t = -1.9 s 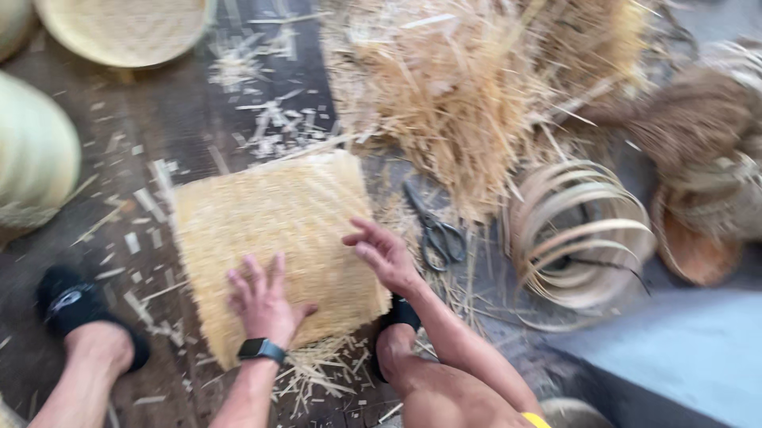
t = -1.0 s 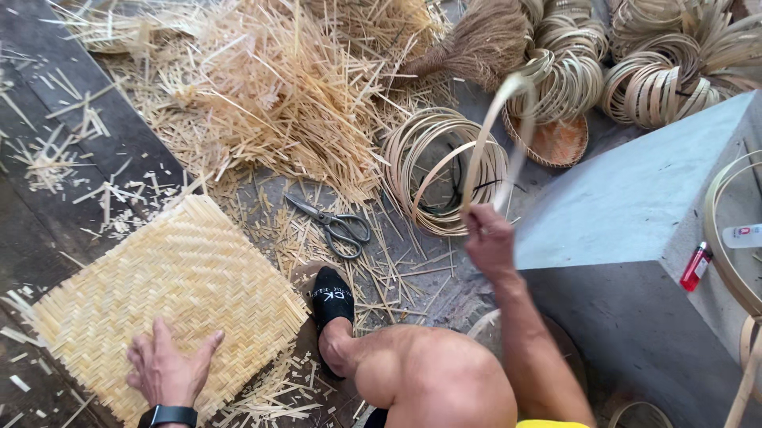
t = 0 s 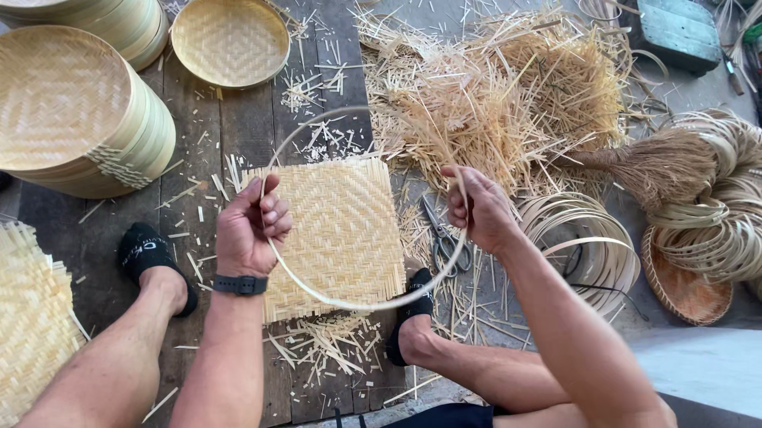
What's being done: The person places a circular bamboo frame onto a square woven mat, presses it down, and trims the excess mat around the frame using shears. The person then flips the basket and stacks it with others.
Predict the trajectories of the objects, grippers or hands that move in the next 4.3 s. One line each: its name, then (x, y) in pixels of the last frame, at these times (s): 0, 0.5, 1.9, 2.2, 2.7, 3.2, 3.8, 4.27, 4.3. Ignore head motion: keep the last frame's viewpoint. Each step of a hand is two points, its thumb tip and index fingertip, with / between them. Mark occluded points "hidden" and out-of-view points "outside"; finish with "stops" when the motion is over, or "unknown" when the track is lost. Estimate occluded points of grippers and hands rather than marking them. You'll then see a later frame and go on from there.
circular bamboo hoop: (364, 208) (362, 201) (323, 242) (319, 250) (317, 251) stops
left hand: (250, 180)/(269, 185) (257, 195)/(270, 206) (263, 245)/(255, 241) (265, 248)/(255, 245) (265, 250)/(258, 249) (297, 204)/(284, 186) (317, 191)/(315, 185) (318, 191)/(315, 190) (318, 191)/(314, 191)
right hand: (466, 172)/(445, 178) (461, 173)/(445, 187) (385, 228)/(389, 221) (385, 229)/(387, 221) (383, 229)/(386, 223) (315, 297)/(325, 249) (299, 290)/(291, 276) (324, 201)/(322, 189) (323, 197)/(321, 191)

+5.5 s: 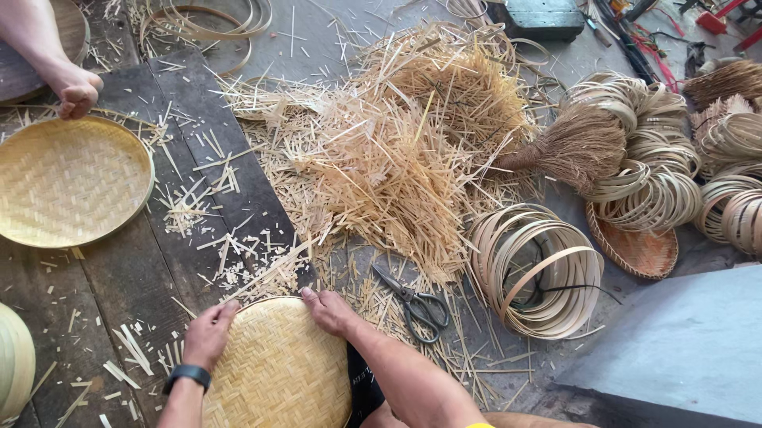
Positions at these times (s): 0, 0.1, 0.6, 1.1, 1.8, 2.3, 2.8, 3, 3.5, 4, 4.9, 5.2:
square woven bamboo mat (shaped into a round tray): (276, 369) (277, 369) (275, 368) (270, 367) (272, 365) (248, 355) (295, 361) (295, 363) (299, 376) (298, 364) (295, 359) (298, 369)
circular bamboo hoop: (276, 373) (277, 374) (275, 371) (270, 368) (272, 371) (248, 352) (296, 363) (295, 365) (299, 376) (298, 367) (296, 361) (298, 369)
metal shears: (412, 303) (412, 303) (412, 303) (412, 303) (412, 303) (412, 303) (412, 303) (412, 303) (412, 303) (406, 301) (357, 303) (366, 304)
left hand: (234, 299)/(232, 306) (219, 319)/(205, 328) (192, 344)/(193, 368) (185, 343)/(189, 354) (183, 390)/(180, 391) (130, 410)/(167, 375) (210, 383)/(200, 385) (292, 371)/(234, 376) (286, 389)/(250, 369) (340, 367)/(305, 325) (335, 379)/(314, 325) (329, 397)/(330, 341)
right hand: (305, 287)/(311, 311) (304, 287)/(311, 310) (302, 288)/(308, 301) (319, 281)/(326, 288) (359, 330)/(371, 330) (354, 277)/(342, 295) (355, 307)/(358, 292) (308, 342)/(298, 303) (331, 346)/(325, 325) (416, 332)/(419, 314) (373, 309)/(382, 294) (380, 316)/(390, 296)

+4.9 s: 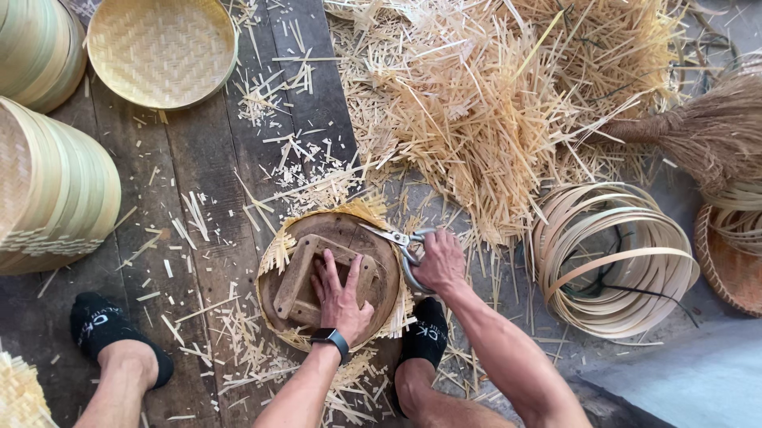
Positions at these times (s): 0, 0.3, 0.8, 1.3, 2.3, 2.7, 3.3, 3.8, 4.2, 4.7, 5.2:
square woven bamboo mat (shaped into a round tray): (332, 277) (333, 287) (331, 290) (331, 293) (327, 300) (326, 303) (319, 301) stops
circular bamboo hoop: (332, 279) (333, 287) (331, 290) (331, 293) (327, 300) (326, 303) (322, 301) stops
round wooden stool-like mold: (330, 282) (329, 288) (329, 292) (329, 294) (326, 301) (325, 305) (322, 301) stops
metal shears: (404, 244) (412, 248) (392, 241) (391, 240) (393, 247) (381, 243) (381, 244) (376, 246) (377, 249) (392, 249) (391, 253)
left hand: (364, 307)/(357, 252) (354, 321)/(368, 271) (343, 330)/(366, 292) (376, 303)/(339, 263) (345, 346)/(350, 284) (330, 353)/(353, 292) (372, 311)/(330, 268) (359, 329)/(337, 274) (344, 347)/(350, 289) (368, 298)/(325, 273) (366, 316)/(333, 278)
right hand: (417, 255)/(431, 243) (422, 263)/(438, 248) (408, 259)/(427, 235) (413, 258)/(422, 238) (413, 252)/(415, 234) (402, 255)/(406, 232) (409, 255)/(409, 238) (400, 248)/(401, 230) (401, 249)/(408, 230) (409, 254)/(418, 237) (407, 265)/(420, 247)

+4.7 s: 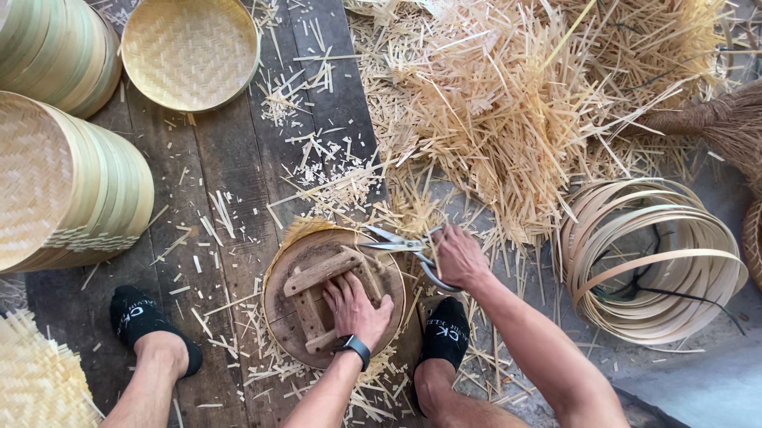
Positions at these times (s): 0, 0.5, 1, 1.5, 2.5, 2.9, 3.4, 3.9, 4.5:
square woven bamboo mat (shaped into a round tray): (335, 296) (337, 296) (341, 299) (344, 301) (345, 308) (344, 311) (344, 314) (340, 320) (341, 314)
circular bamboo hoop: (335, 296) (337, 298) (341, 299) (344, 301) (345, 308) (344, 311) (344, 314) (340, 320) (341, 314)
round wooden stool-like mold: (333, 298) (337, 300) (341, 301) (344, 304) (342, 312) (342, 313) stops
metal shears: (413, 247) (412, 251) (416, 248) (418, 250) (410, 249) (405, 242) (476, 231) stops
left hand: (388, 296)/(346, 270) (386, 314)/(354, 275) (382, 332)/(361, 282) (370, 353)/(368, 296) (332, 359)/(366, 330) (337, 351)/(361, 339) (351, 245)/(349, 241) (372, 254)/(362, 250) (297, 269)/(291, 268)
right hand: (430, 252)/(440, 235) (428, 263)/(442, 245) (439, 254)/(444, 240) (437, 249)/(443, 235) (435, 254)/(437, 236) (430, 245)/(436, 240) (460, 270)/(471, 263) (403, 296)/(409, 298) (409, 293)/(414, 294)

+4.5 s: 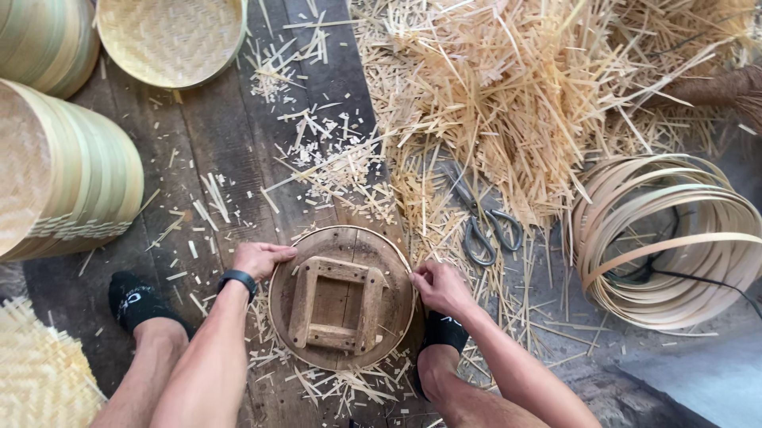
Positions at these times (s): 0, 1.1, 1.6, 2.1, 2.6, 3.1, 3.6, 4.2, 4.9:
square woven bamboo mat (shaped into a round tray): (342, 297) (346, 253) (342, 257) (356, 234) (234, 227) (334, 254) (338, 235) outside outside
circular bamboo hoop: (342, 297) (346, 253) (342, 257) (359, 236) (234, 227) (334, 254) (338, 235) outside outside
round wooden stool-like mold: (339, 301) (340, 259) (337, 262) (370, 274) (387, 280) (404, 282) (403, 279) (309, 265) (309, 265)
left hand: (296, 251)/(290, 250) (331, 319)/(327, 318) (298, 290)/(291, 292) (329, 300)/(312, 256) (117, 264)/(156, 254) (244, 225)/(252, 237) (393, 289)/(400, 265) (21, 200)/(29, 172) (47, 196)/(40, 168)
right hand: (412, 275)/(417, 277) (414, 270)/(419, 268) (399, 248)/(403, 237) (422, 219)/(371, 221) (449, 248)/(412, 242) (445, 278)/(431, 286) (430, 300)/(431, 298) (426, 280)/(422, 273) (420, 275)/(413, 262)

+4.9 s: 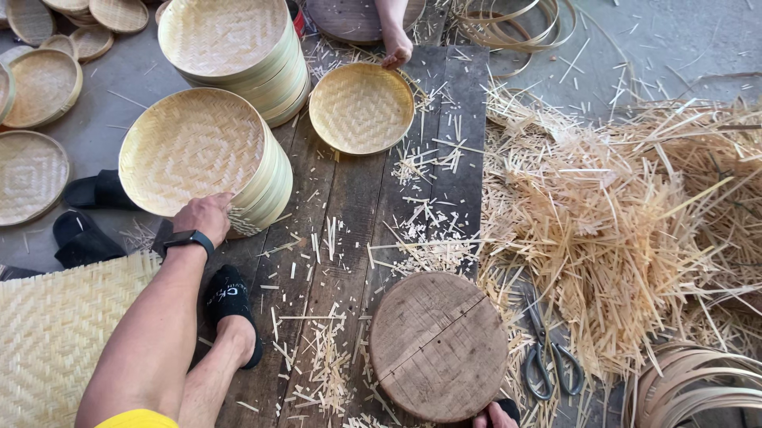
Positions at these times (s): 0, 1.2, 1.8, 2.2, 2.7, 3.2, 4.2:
square woven bamboo mat: (57, 345) outside (434, 352) (411, 336) (416, 334) (419, 333) (416, 359)
left hand: (229, 205)/(234, 185) outside outside/(384, 390) (355, 319)/(342, 314) (356, 330)/(342, 332) (356, 337)/(345, 338) (371, 362)/(342, 318)
right hand: (472, 393)/(468, 376) (444, 378)/(432, 381) (501, 361)/(487, 364) (464, 364)/(472, 356) (412, 377)/(422, 332) (414, 378)/(423, 333) outside

